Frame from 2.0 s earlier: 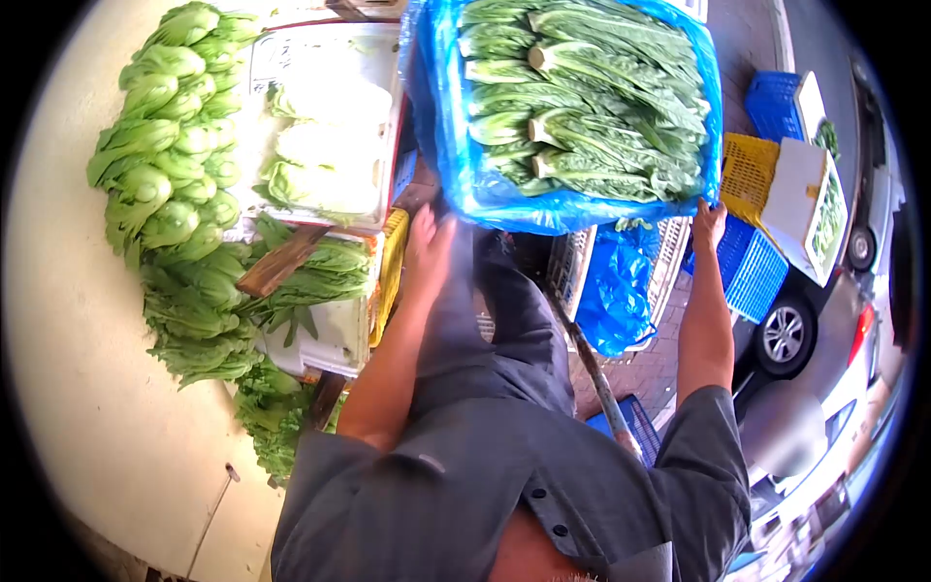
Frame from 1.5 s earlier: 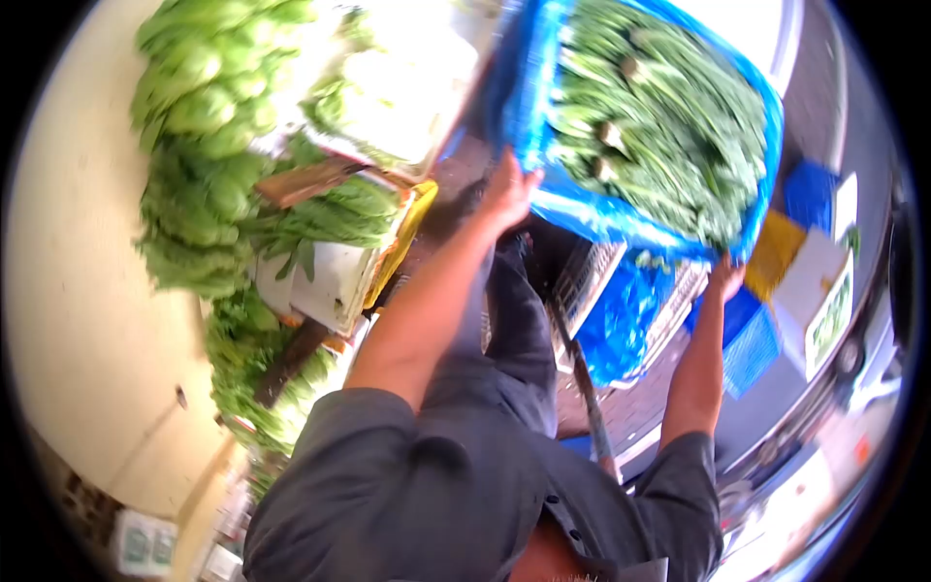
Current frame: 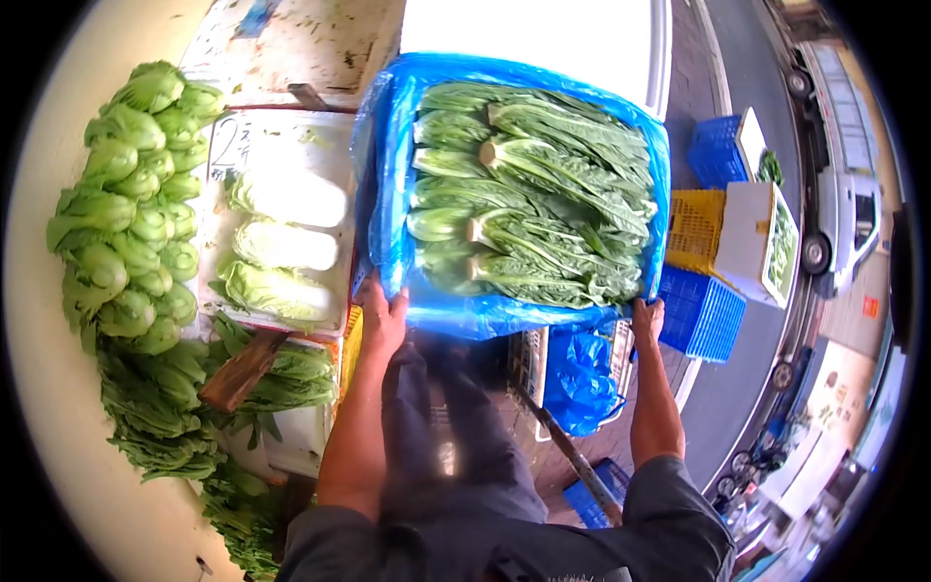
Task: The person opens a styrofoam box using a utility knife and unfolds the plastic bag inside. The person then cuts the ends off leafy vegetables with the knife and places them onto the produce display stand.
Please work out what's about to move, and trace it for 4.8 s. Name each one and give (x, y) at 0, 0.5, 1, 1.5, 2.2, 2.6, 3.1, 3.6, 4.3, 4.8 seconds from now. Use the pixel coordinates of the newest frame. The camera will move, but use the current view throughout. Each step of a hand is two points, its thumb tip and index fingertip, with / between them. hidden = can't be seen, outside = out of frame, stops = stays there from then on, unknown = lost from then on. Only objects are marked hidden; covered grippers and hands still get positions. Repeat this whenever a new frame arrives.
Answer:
small knife with blue handle: hidden hidden hidden hidden hidden (547, 445) (646, 455) (645, 467) (660, 466) (637, 463)
long-leaf lettuce head: (541, 279) (541, 279) (541, 279) (541, 279) (573, 306) (605, 308) (654, 348) (655, 365) (669, 367) (682, 374)
left hand: (403, 293)/(381, 270) (417, 321)/(398, 299) (466, 293)/(425, 254) (536, 290)/(524, 243) (563, 304)/(522, 255) (599, 310)/(566, 311) (661, 369)/(656, 372) (660, 386)/(653, 392) (673, 395)/(666, 395) (692, 402)/(681, 400)
right hand: (640, 299)/(652, 301) (647, 289)/(663, 285) (645, 307)/(652, 313) (520, 480)/(526, 474) (526, 483)/(532, 475) (551, 464)/(538, 450) (632, 460)/(677, 438) (638, 469)/(678, 446) (657, 468)/(683, 450) (661, 457)/(675, 436)

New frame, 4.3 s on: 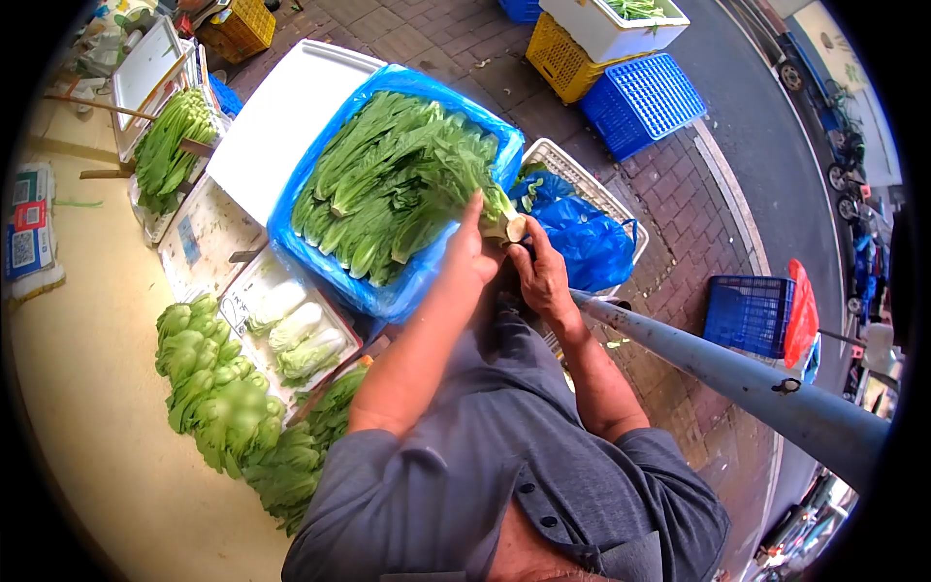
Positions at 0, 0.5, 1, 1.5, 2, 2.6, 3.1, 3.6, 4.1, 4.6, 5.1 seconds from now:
small knife with blue handle: (516, 242) (525, 256) (527, 266) (529, 274) (530, 281) (518, 332) hidden hidden hidden hidden hidden
long-leaf lettuce head: (473, 182) (494, 173) (503, 163) (510, 162) (440, 139) (333, 464) (380, 472) (370, 488) (397, 481) (388, 484) (388, 484)
left hand: (475, 194)/(493, 197) (504, 182)/(516, 187) (511, 173)/(516, 178) (517, 170)/(522, 175) (451, 174)/(457, 162) (370, 454)/(362, 468) (397, 464)/(400, 455) (400, 469)/(401, 485) (420, 460)/(431, 477) (356, 445)/(360, 425) (338, 427)/(343, 430)
right hand: (516, 246)/(525, 215) (537, 235)/(540, 211) (539, 227)/(544, 206) (543, 225)/(549, 204) (553, 233)/(552, 225) (478, 293)/(483, 296) (407, 416)/(405, 405) (402, 416)/(403, 407) (406, 382)/(407, 374) (377, 397)/(367, 382) (377, 392)/(370, 381)

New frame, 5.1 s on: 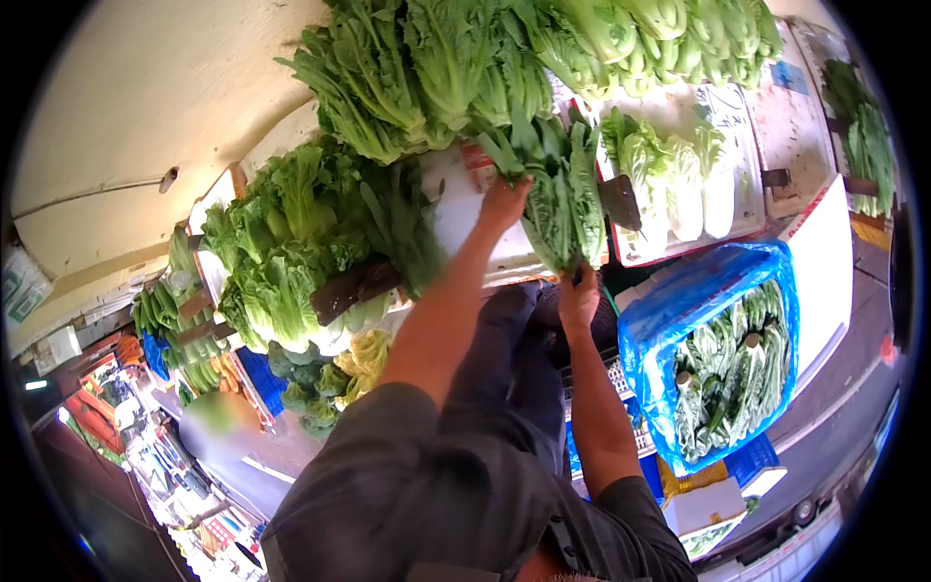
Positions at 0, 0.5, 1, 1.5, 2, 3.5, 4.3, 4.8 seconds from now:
small knife with blue handle: hidden hidden (689, 385) (746, 435) hidden hidden (599, 478) (570, 446)
long-leaf lettuce head: (692, 407) (692, 407) (699, 417) (734, 431) (757, 466) (673, 558) (709, 509) (584, 271)
bunch of long-leaf lettuce: (557, 192) (560, 203) (595, 231) stops
left hand: (530, 179)/(513, 169) (527, 171)/(515, 148) (527, 245)/(518, 225) (682, 399)/(688, 383) (743, 491)/(784, 453) (648, 529)/(663, 518) (631, 482)/(670, 464) (534, 274)/(543, 270)
right hand: (565, 272)/(579, 263) (581, 309)/(590, 306) (684, 402)/(700, 385) (740, 432)/(757, 421) (765, 494)/(780, 479) (637, 542)/(648, 532) (638, 493)/(632, 482) (618, 428)/(604, 422)

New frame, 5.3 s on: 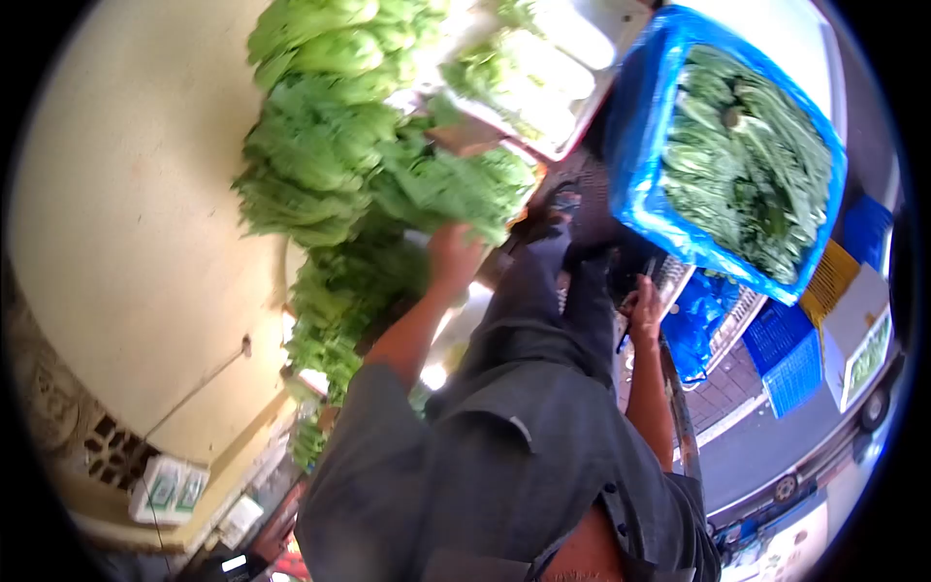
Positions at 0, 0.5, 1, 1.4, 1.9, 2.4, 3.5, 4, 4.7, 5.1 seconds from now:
small knife with blue handle: (624, 338) (749, 168) (786, 194) (821, 223) (799, 325) (762, 364) (771, 377) (695, 361) (699, 321) (699, 297)
long-leaf lettuce head: (764, 157) (764, 157) (785, 175) (760, 174) (746, 278) (730, 339) (730, 378) (749, 247) (720, 244) (591, 254)
left hand: (480, 244)/(465, 228) (444, 197)/(436, 206) (495, 230)/(491, 217) (724, 231)/(723, 167) (776, 319)/(805, 259) (748, 373)/(774, 328) (732, 372)/(753, 340) (670, 354)/(679, 321) (682, 264)/(689, 236) (591, 280)/(608, 230)
right hand: (640, 278)/(632, 281) (740, 172)/(749, 165) (750, 148)/(749, 130) (806, 208)/(830, 202) (790, 334)/(822, 311) (755, 383)/(788, 357) (757, 386)/(782, 357) (753, 333)/(748, 319) (702, 318)/(703, 323) (678, 287)/(669, 287)

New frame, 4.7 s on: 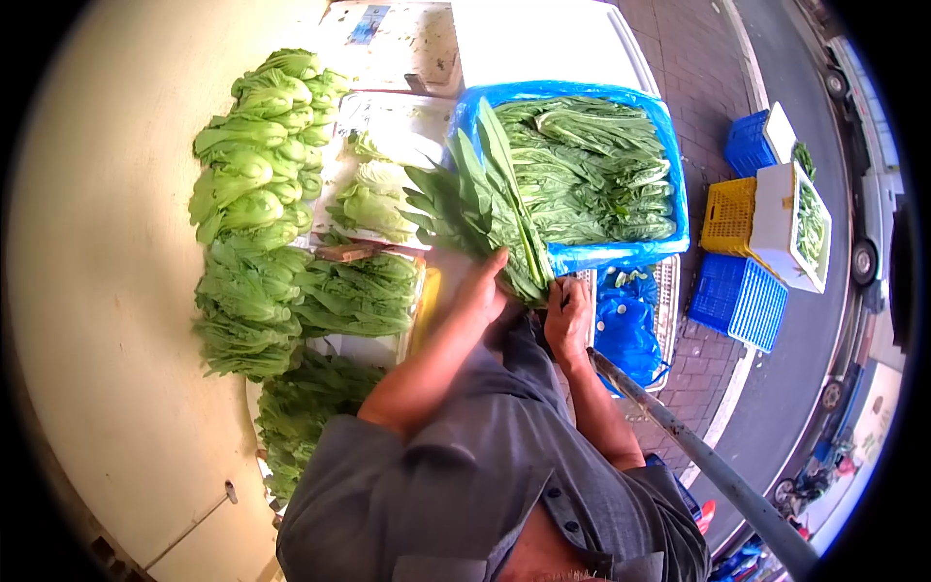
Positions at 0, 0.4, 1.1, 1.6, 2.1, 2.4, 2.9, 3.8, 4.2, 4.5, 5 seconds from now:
small knife with blue handle: (554, 289) (544, 273) (542, 329) (550, 266) (554, 201) (534, 126) (580, 117) (625, 289) (655, 340) stops
long-leaf lettuce head: (498, 215) (411, 258) (318, 360) (343, 328) stops
long-leaf lettuce head: (589, 131) (589, 131) (589, 131) (589, 131) (589, 131) (591, 125) (582, 139) (569, 275) (577, 292) (584, 295) (607, 287)
left hand: (504, 254)/(512, 238) (436, 292)/(442, 260) (348, 364)/(347, 361) (363, 337)/(365, 332) (338, 328)/(347, 335) (339, 333)/(342, 344) (395, 274)/(388, 264) (599, 294)/(629, 252) (604, 330)/(636, 294) (609, 330)/(640, 302) (631, 318)/(661, 292)
right hand: (557, 285)/(561, 289) (522, 275)/(520, 281) (502, 296)/(510, 296) (508, 303)/(515, 304) (546, 210)/(553, 205) (544, 133)/(544, 113) (568, 129)/(579, 102) (626, 302)/(657, 271) (647, 341)/(658, 318) (649, 343)/(656, 318) (663, 343)/(662, 326)

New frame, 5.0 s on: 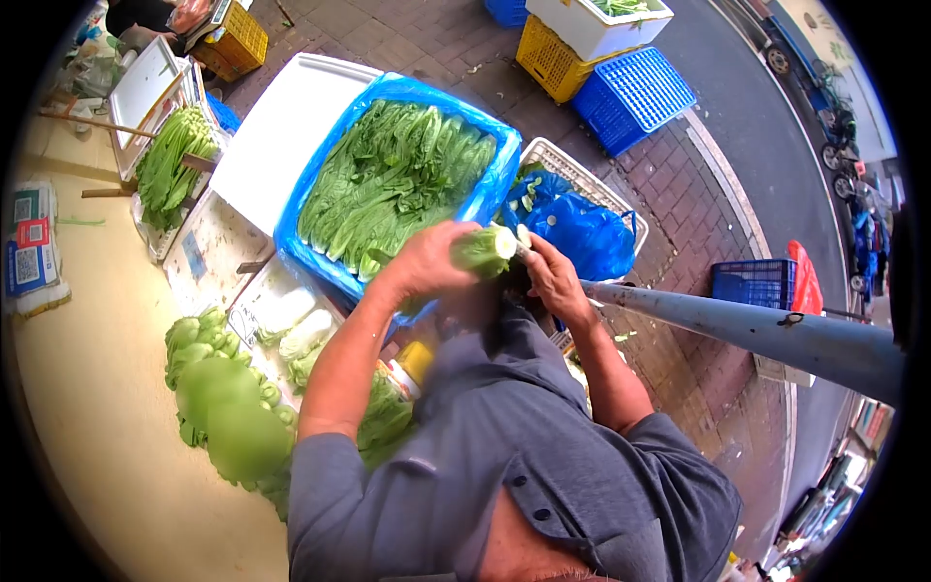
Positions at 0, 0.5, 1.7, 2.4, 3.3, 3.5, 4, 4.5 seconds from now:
small knife with blue handle: (524, 250) hidden (462, 304) (514, 285) hidden hidden (390, 252) (332, 244)
long-leaf lettuce head: (465, 258) (460, 250) (327, 318) (388, 500) (402, 468) (400, 470) (385, 480) (385, 480)
left hand: (471, 279)/(476, 230) (477, 266)/(488, 218) (352, 311)/(351, 293) (411, 480)/(407, 480) (409, 462)/(418, 468) (413, 463)/(421, 482) (366, 352)/(365, 349) (339, 261)/(330, 262)
right hand: (530, 255)/(520, 240) (508, 243)/(507, 227) (479, 244)/(476, 258) (479, 251)/(489, 255) (443, 299)/(449, 295) (408, 281)/(414, 277) (389, 267)/(397, 260) (331, 251)/(329, 242)

